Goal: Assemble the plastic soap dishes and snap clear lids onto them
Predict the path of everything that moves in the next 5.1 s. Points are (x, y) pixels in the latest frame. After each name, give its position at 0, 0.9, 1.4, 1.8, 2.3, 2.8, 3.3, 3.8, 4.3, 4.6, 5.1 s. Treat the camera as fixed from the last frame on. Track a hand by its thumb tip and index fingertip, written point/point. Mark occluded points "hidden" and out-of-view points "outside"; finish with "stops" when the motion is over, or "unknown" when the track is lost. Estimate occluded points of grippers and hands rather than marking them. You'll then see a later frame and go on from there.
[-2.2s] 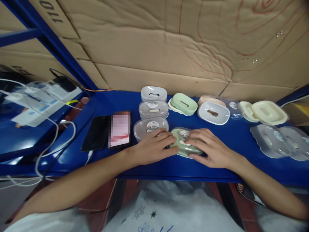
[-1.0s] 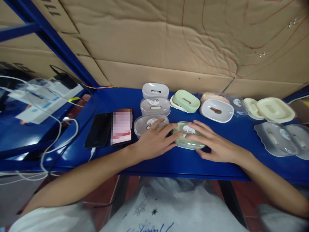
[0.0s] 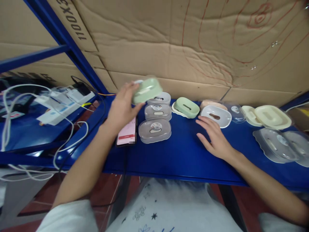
green soap dish with clear lid: (147, 90) (136, 99) (133, 100) stops
grey slotted soap dish: (160, 99) (161, 92) (191, 134) (190, 133) (190, 133) (190, 133) (190, 133) (190, 133) (190, 133) (190, 133) (190, 121)
clear lid with sticker: hidden (159, 102) (159, 103) (160, 100) (186, 109) (192, 124) (180, 108) (185, 113) (195, 135) (191, 140) (166, 107)
cream soap dish base: (178, 111) (178, 111) (178, 111) (178, 111) (178, 111) (186, 112) (184, 111) (190, 155) (189, 140) stops
left hand: (144, 103)/(140, 85) (140, 103)/(142, 97) (148, 105)/(158, 100) (155, 105)/(159, 97) (171, 119)/(176, 105) (180, 135)/(186, 121) (170, 119)/(172, 105) (171, 125)/(177, 109) (180, 145)/(188, 132) (181, 147)/(186, 136) (161, 111)/(161, 104)
right hand: (199, 136)/(196, 119) (169, 98)/(167, 96) (205, 149)/(195, 140) (188, 115)/(187, 110) (195, 110)/(191, 108) (195, 110)/(191, 107) (190, 114)/(191, 115) (205, 173)/(201, 172) (211, 146)/(212, 133) (204, 155)/(197, 138) (197, 129)/(191, 124)

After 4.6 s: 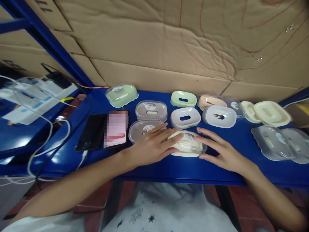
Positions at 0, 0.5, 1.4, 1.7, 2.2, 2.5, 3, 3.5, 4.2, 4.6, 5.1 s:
grey slotted soap dish: (185, 118) (187, 119) (183, 140) (183, 140) (184, 141) (184, 141) (186, 134) stops
clear lid with sticker: (187, 141) (160, 104) (158, 106) (164, 104) (164, 104) (164, 104) (164, 104) (165, 106) (191, 127) (187, 130) (187, 131)
cream soap dish base: (186, 144) (186, 144) (186, 144) (186, 144) (184, 153) (185, 153) hidden hidden hidden hidden hidden
left hand: (177, 150)/(183, 137) (154, 109)/(154, 101) (154, 115)/(151, 105) (168, 136)/(172, 124) (177, 153)/(176, 151) (176, 153)/(176, 153) (167, 108)/(166, 98) (160, 111)/(164, 103) (186, 137)/(187, 126) (181, 142)/(182, 133) (179, 141)/(180, 137)
right hand: (201, 156)/(194, 138) (195, 127)/(188, 122) (190, 156)/(186, 151) (190, 156)/(185, 149) (194, 154)/(191, 149) (195, 153)/(189, 150) (195, 145)/(190, 135) (196, 143)/(190, 133) (200, 139)/(198, 122) (198, 142)/(192, 128) (198, 144)/(192, 133)

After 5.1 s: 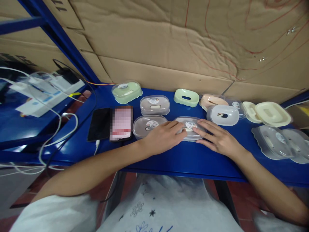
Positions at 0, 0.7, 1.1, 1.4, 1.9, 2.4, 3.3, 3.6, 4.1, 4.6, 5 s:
grey slotted soap dish: (189, 130) (189, 122) (188, 119) (190, 118) (188, 119) (176, 92) (158, 86) stops
clear lid with sticker: (189, 127) (189, 119) (188, 116) (191, 115) (189, 116) (177, 88) (158, 82) stops
green slotted soap dish: (186, 97) (186, 97) (186, 97) (186, 97) (186, 97) (186, 97) (182, 121) (182, 122) (188, 132) (185, 127) (193, 117)
grey slotted soap dish: (224, 115) (224, 115) (224, 115) (224, 115) (224, 115) (224, 115) (222, 114) (218, 114) (188, 109) (184, 107) (184, 107)
cream soap dish base: hidden hidden hidden hidden hidden hidden hidden hidden hidden (209, 111) (210, 121)
grey soap dish with clear lid: (154, 105) (154, 105) (154, 105) (156, 100) (157, 92) (161, 96) stops
grey soap dish with clear lid: (150, 126) (150, 126) (150, 126) (152, 121) (150, 107) (152, 106) stops
left hand: (181, 137)/(183, 133) (176, 124)/(181, 122) (176, 124)/(182, 119) (153, 128)/(165, 107) (151, 114)/(162, 101) (149, 114)/(152, 101) (171, 132)/(179, 127) (172, 132)/(175, 127) (175, 140)/(181, 136) (175, 137)/(179, 132) (180, 129)/(184, 123)
right hand: (199, 141)/(194, 129) (195, 133)/(194, 120) (195, 129)/(193, 117) (198, 128)/(197, 117) (195, 131)/(194, 120) (181, 101)/(181, 90) (208, 123)/(208, 104) (212, 123)/(218, 102) (199, 114)/(198, 107) (206, 114)/(210, 108) (215, 129)/(209, 127)

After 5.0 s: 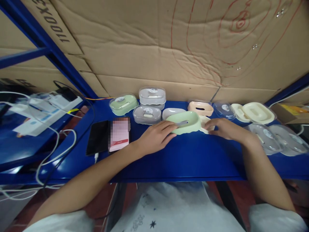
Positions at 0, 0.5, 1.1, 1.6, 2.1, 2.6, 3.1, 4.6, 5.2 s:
green slotted soap dish: (183, 122) (182, 125) (177, 128) (176, 132) (174, 132) (175, 133) (176, 131) stops
cream soap dish base: (203, 124) (180, 144) (177, 146) (175, 142) (174, 143) hidden hidden hidden hidden
clear lid with sticker: (200, 104) (200, 104) (200, 104) (200, 104) (200, 104) (199, 105) (199, 108) (176, 126) (177, 126)
left hand: (176, 135)/(179, 129) (175, 134)/(178, 130) (170, 142)/(173, 138) (172, 146)/(170, 136) (169, 142)/(169, 136) (168, 141)/(169, 137) (171, 140)/(172, 135) (170, 137)/(173, 125) (172, 137)/(174, 126)
right hand: (208, 132)/(204, 130) (190, 153)/(190, 153) (183, 141)/(179, 131) (181, 143)/(177, 139) (177, 144)/(176, 139) (196, 115)/(195, 105) (198, 113)/(202, 107) (179, 139)/(175, 123) (183, 139)/(178, 125)

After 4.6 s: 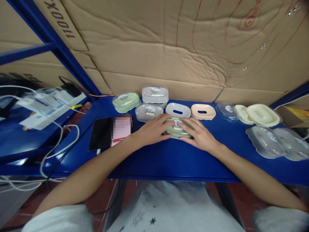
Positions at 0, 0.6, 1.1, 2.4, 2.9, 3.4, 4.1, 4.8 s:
green slotted soap dish: (178, 128) (179, 129) (177, 130) (184, 107) (184, 107) (184, 107) (184, 108) (178, 106)
grey slotted soap dish: (178, 111) (178, 111) (178, 111) (182, 128) (179, 130) (177, 131) (174, 132) (174, 126)
clear lid with sticker: (178, 125) (179, 125) (177, 127) (184, 103) (184, 103) (184, 103) (184, 104) (178, 103)
cream soap dish base: (263, 115) (263, 115) (263, 115) (267, 115) (262, 114) (221, 127) (206, 139) (206, 139)
left hand: (172, 136)/(175, 125) (173, 137)/(176, 125) (170, 138)/(172, 130) (174, 141)/(180, 137) (172, 140)/(173, 137) (170, 140)/(174, 138) (170, 141)/(173, 139) (174, 133)/(176, 129)
right hand: (181, 139)/(177, 123) (184, 138)/(180, 124) (191, 129)/(183, 118) (237, 107)/(238, 104) (254, 116)/(255, 114) (220, 110)/(224, 108) (189, 119)/(186, 111) (201, 117)/(200, 120)

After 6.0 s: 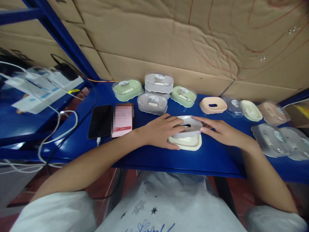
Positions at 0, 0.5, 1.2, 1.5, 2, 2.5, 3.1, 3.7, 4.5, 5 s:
grey slotted soap dish: (186, 126) (186, 118) (185, 124) (185, 122) (185, 123) (185, 124) (183, 123) (183, 122) (183, 111) (182, 111)
cream soap dish base: (186, 141) (187, 131) hidden hidden hidden hidden hidden hidden hidden hidden
clear lid with sticker: (235, 106) (235, 106) (235, 106) (234, 104) (239, 100) (186, 121) (183, 120) (183, 119) (184, 108) (183, 108)
left hand: (179, 148)/(186, 129) (174, 127)/(183, 121) (174, 129)/(176, 126) (176, 131)/(176, 127) (176, 131)/(182, 121) (178, 133)/(184, 107) (175, 130)/(183, 115) (174, 129)/(181, 116) (174, 121)/(178, 108) (179, 133)/(188, 128)
right hand: (201, 130)/(193, 117) (190, 137)/(188, 124) (213, 110)/(211, 103) (228, 104)/(232, 100) (230, 102)/(236, 94) (194, 127)/(187, 114) (191, 132)/(184, 119) (188, 133)/(181, 120) (225, 112)/(223, 103) (246, 111)/(244, 106)

